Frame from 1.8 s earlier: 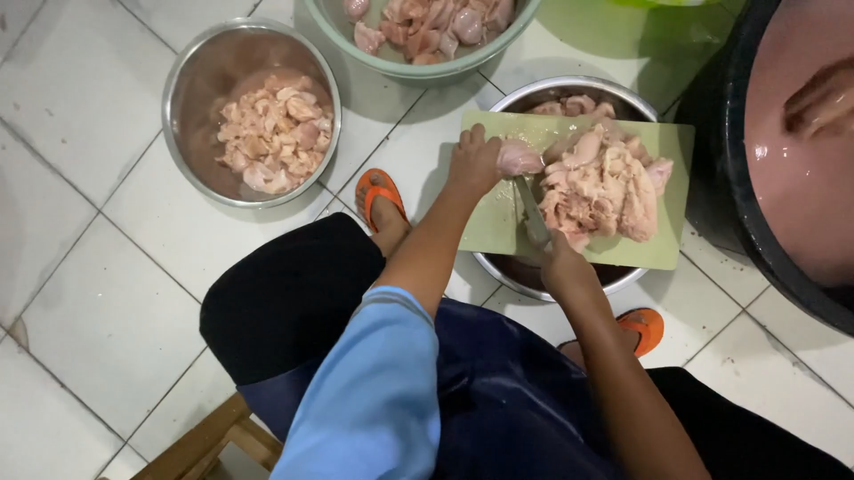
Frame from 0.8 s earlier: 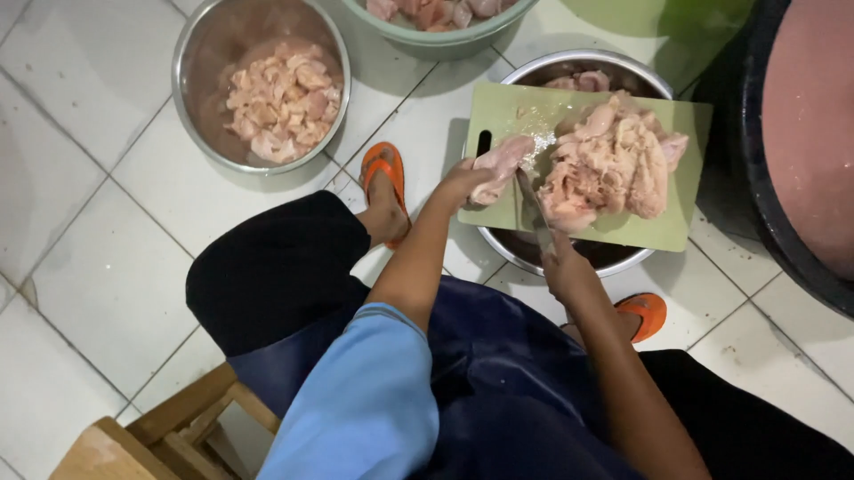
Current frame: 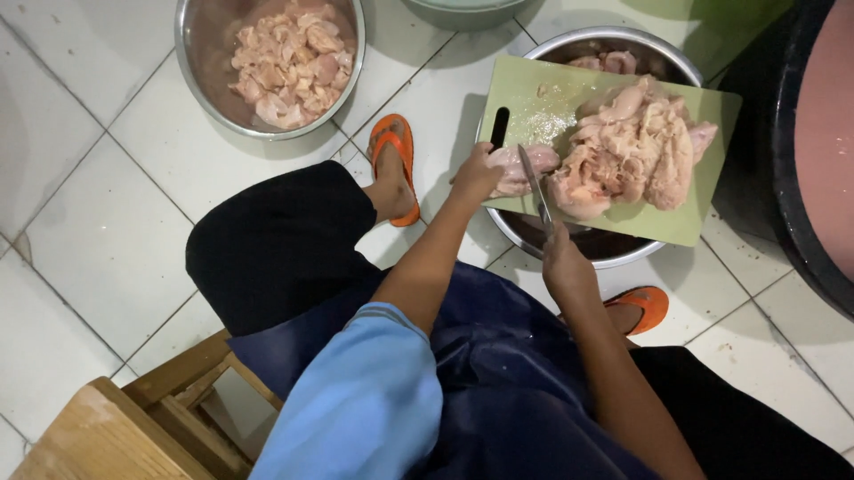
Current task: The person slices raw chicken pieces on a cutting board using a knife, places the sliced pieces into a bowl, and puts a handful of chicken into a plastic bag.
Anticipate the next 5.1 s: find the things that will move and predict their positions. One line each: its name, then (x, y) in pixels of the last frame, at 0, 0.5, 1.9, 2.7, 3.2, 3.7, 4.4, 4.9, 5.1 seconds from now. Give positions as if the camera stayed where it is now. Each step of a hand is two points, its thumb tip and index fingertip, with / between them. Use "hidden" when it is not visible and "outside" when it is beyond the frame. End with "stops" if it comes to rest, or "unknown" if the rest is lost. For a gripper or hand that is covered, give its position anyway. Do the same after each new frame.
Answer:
kitchen knife: (536, 191) (542, 190) (510, 159) (516, 175) (518, 183) (523, 192) (509, 178) (731, 156) (704, 177)
smooth pink chicken piece: (522, 165) (521, 166) (526, 160) (524, 167) (523, 167) (540, 154) hidden hidden hidden
left hand: (508, 171)/(495, 147) (493, 181)/(494, 142) (505, 176)/(501, 167) (503, 180)/(501, 166) (497, 178)/(493, 168) (542, 161)/(541, 143) outside (596, 195)/(552, 163) (601, 197)/(559, 165)
right hand: (547, 244)/(554, 224) (554, 249)/(561, 221) (527, 212)/(518, 169) (540, 230)/(530, 192) (544, 238)/(535, 201) (531, 234)/(529, 197) (527, 229)/(526, 196) (684, 216)/(723, 188) (671, 227)/(695, 207)

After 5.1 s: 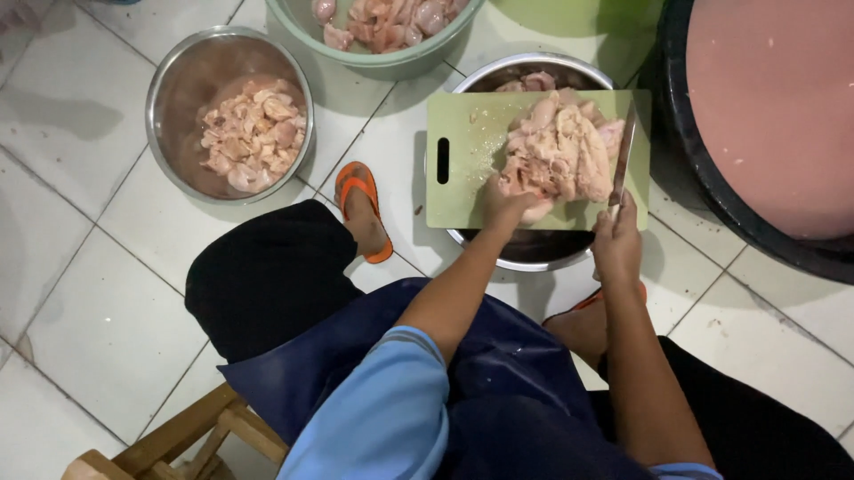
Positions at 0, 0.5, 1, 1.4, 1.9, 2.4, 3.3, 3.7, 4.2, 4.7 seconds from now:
kitchen knife: (623, 163) (575, 231) (542, 227) (536, 222) (539, 223) (539, 232) (554, 217) (533, 205) (537, 205) (526, 207)
ragged chunk of raw chicken: (531, 205) (510, 195) (509, 196) (503, 194) (501, 198) (501, 187) (507, 209) stops
left hand: (543, 199)/(504, 177) (521, 196)/(487, 165) (510, 201)/(486, 174) (512, 203)/(491, 175) (510, 202)/(488, 178) (517, 198)/(499, 182) (512, 206)/(497, 187) (517, 202)/(496, 170) (489, 176)/(492, 179) (520, 205)/(499, 191)
right hand: (607, 213)/(624, 191) (599, 272)/(590, 240) (575, 269)/(558, 235) (590, 270)/(556, 236) (593, 269)/(560, 235) (555, 278)/(549, 249) (579, 255)/(572, 224) (565, 251)/(547, 215) (559, 250)/(550, 210) (578, 262)/(550, 221)

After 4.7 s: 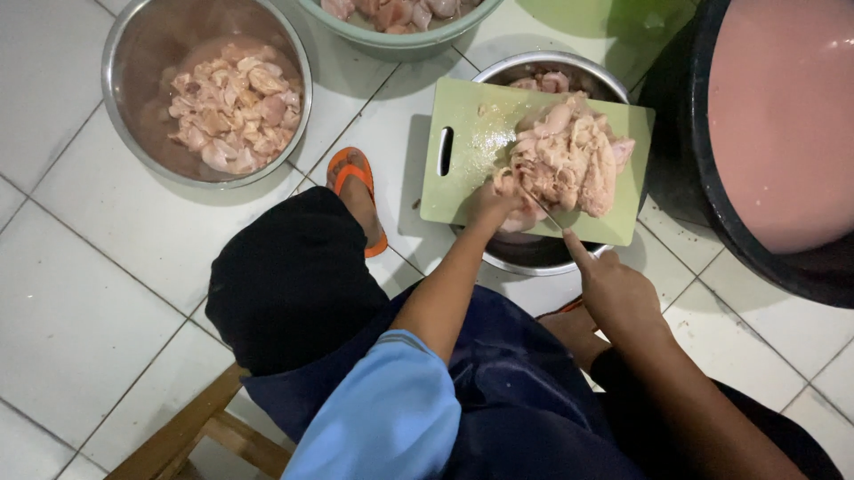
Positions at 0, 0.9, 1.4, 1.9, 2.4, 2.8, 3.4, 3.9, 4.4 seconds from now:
kitchen knife: (547, 215) (576, 227) (592, 225) (585, 223) (585, 229) (562, 225) (563, 221) (569, 223) (533, 208)
ragged chunk of raw chicken: (518, 207) (519, 198) (515, 206) (518, 201) (509, 200) (501, 198) (507, 209) (499, 200) (495, 207)
left hand: (531, 208)/(505, 190) (530, 215)/(535, 193) (513, 219)/(530, 194) (526, 208)/(529, 194) (513, 221)/(521, 196) (521, 203)/(482, 169) (527, 212)/(496, 189) (511, 210)/(485, 180) (508, 212)/(483, 197)
right hand: (596, 274)/(569, 230) (616, 294)/(594, 245) (626, 252)/(605, 227) (614, 251)/(597, 228) (619, 258)/(601, 232) (603, 273)/(580, 232) (595, 243)/(579, 223) (604, 263)/(585, 232) (570, 249)/(548, 216)

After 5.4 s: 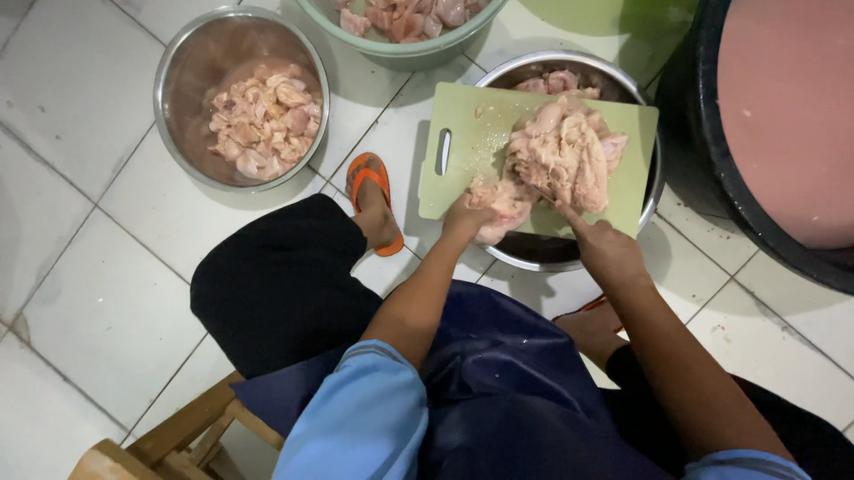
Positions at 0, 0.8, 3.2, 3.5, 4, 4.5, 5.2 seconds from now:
kitchen knife: (551, 203) (528, 214) (635, 140) (634, 164) stops
ragged chunk of raw chicken: (500, 207) (465, 205) (471, 169) (471, 169) (475, 179) (484, 171) (480, 166)
left hand: (501, 214)/(476, 198) (468, 205)/(445, 188) (479, 184)/(461, 173) (482, 180)/(454, 167) (474, 191)/(455, 198) (497, 215)/(466, 159) (552, 125)/(527, 121)
right hand: (582, 236)/(562, 206) (555, 248)/(547, 219) (603, 184)/(613, 158) (583, 178)/(613, 146) (581, 178)/(606, 153) (592, 159)/(603, 145) (603, 140)/(610, 138)

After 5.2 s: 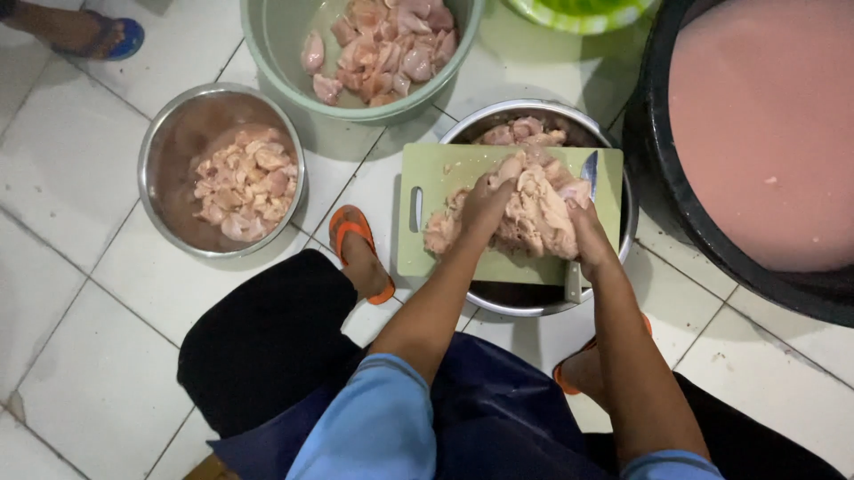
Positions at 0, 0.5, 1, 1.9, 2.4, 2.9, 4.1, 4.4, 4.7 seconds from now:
kitchen knife: (582, 224) (582, 224) (582, 241) (579, 297) (460, 215) (484, 203) (503, 214) (483, 221) (474, 228)
large mass of raw chicken: (536, 205) (569, 179) (564, 173) stops
ragged chunk of raw chicken: (444, 227) (444, 227) (458, 227) (451, 227) (428, 221) (411, 193) (466, 221) (463, 223) (454, 229)
left hand: (516, 184)/(494, 177) (560, 163)/(528, 153) (465, 248)/(463, 211) (435, 217)/(453, 221) (435, 226)/(424, 214) (423, 214)/(396, 194) (465, 241)/(449, 210) (468, 235)/(447, 214) (437, 231)/(423, 215)
right hand: (567, 195)/(577, 188) (598, 158)/(604, 156) (550, 269)/(575, 236) (647, 338)/(632, 311) (486, 251)/(487, 230) (506, 237)/(513, 223) (528, 252)/(533, 236) (517, 262)/(518, 247) (511, 269)/(513, 251)

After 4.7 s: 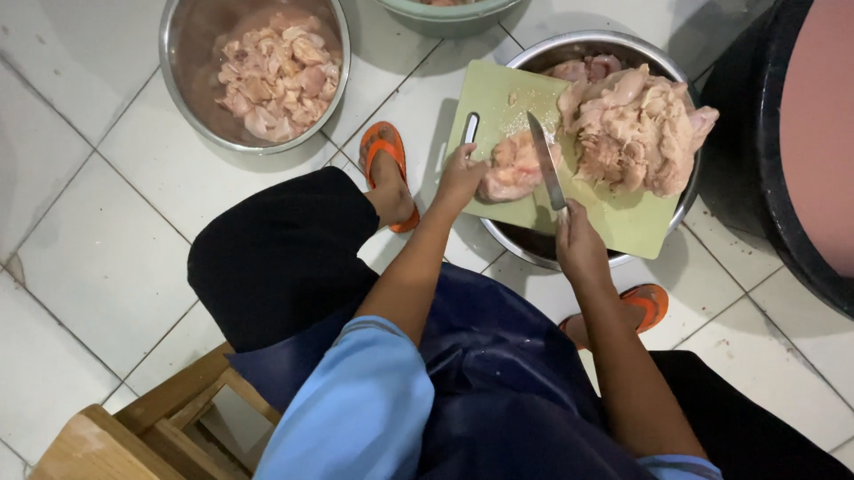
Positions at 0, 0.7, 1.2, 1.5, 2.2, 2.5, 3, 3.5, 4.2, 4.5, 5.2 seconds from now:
kitchen knife: (547, 167) (523, 195) (504, 150) (511, 167) (510, 177) (516, 188) (535, 195) (571, 175) (584, 170) (577, 179) (567, 185)
ragged chunk of raw chicken: (518, 165) (524, 160) (526, 153) (526, 154) (521, 155) (522, 157) (528, 157) (528, 157) (544, 146) (544, 132) (532, 180)
left hand: (493, 166)/(477, 147) (504, 183)/(495, 169) (503, 177)/(493, 167) (502, 178)/(491, 167) (497, 173)/(487, 170) (480, 169)/(483, 161) (473, 155)/(472, 148) outside (526, 110)/(529, 109) (546, 145)/(509, 130) (531, 197)/(517, 159)
right hand: (561, 221)/(566, 202) (550, 257)/(544, 215) (517, 203)/(515, 165) (522, 225)/(525, 184) (523, 237)/(522, 198) (533, 242)/(536, 208) (542, 250)/(551, 214) (569, 222)/(583, 193) (576, 225)/(589, 190) (576, 225)/(583, 202) (579, 233)/(583, 209)

